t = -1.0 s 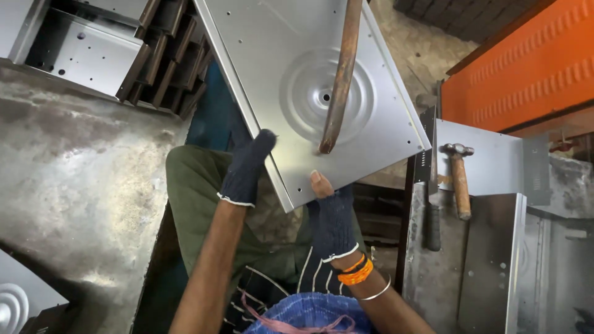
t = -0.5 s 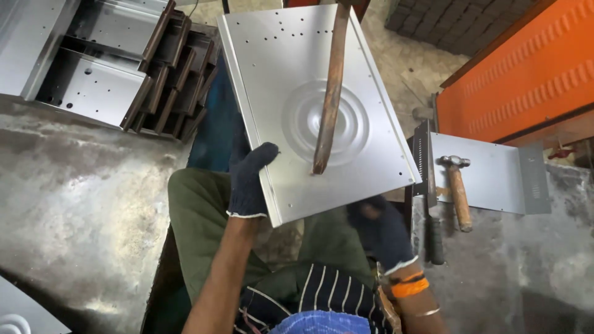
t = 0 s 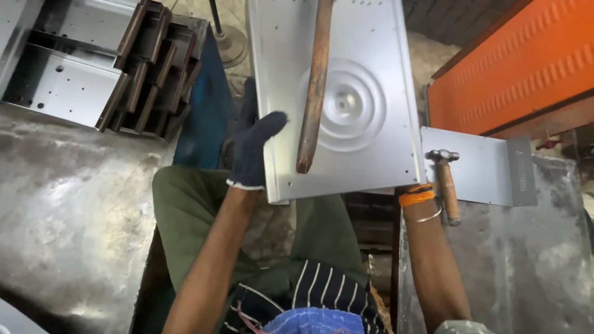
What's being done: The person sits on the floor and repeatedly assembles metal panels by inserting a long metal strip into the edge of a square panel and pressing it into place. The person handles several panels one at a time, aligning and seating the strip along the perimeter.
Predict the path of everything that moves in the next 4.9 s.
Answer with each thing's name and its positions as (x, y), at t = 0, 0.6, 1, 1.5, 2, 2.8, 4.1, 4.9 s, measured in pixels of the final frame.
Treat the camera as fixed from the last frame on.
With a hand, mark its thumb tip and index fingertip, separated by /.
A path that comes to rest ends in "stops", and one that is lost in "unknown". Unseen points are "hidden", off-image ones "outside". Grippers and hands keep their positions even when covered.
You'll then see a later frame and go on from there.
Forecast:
silver metal panel with embossed rings: (334, 79) (347, 70) (345, 69) (280, 100) (304, 109) (347, 105) (369, 105) (374, 109)
left hand: (279, 117)/(261, 73) (292, 99)/(264, 56) (288, 107)/(272, 67) (282, 172)/(237, 150) (192, 129)/(154, 113) (248, 133)/(239, 99) (264, 132)/(258, 109) (264, 140)/(259, 120)
right hand: (398, 171)/(388, 158) (419, 155)/(408, 147) (444, 124)/(432, 120) (384, 158)/(373, 143) (385, 174)/(378, 158) (445, 144)/(430, 128) (466, 144)/(450, 123) (468, 145)/(454, 128)

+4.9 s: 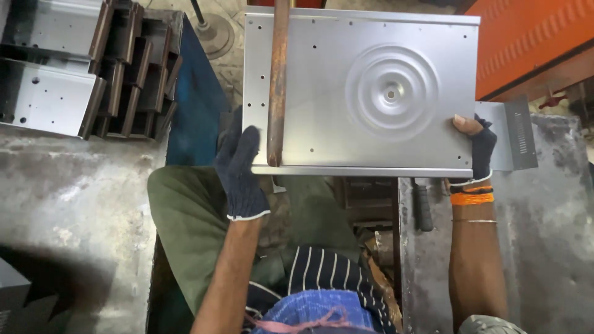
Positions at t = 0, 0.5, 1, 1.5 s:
silver metal panel with embossed rings: (360, 91) (379, 85) (385, 89) (363, 88)
left hand: (251, 134)/(244, 114) (314, 175)/(256, 113) (313, 178)/(264, 117) (302, 182)/(249, 120)
right hand: (460, 119)/(446, 103) (482, 110)/(462, 89) (481, 113)/(466, 91) (450, 94)/(438, 79)

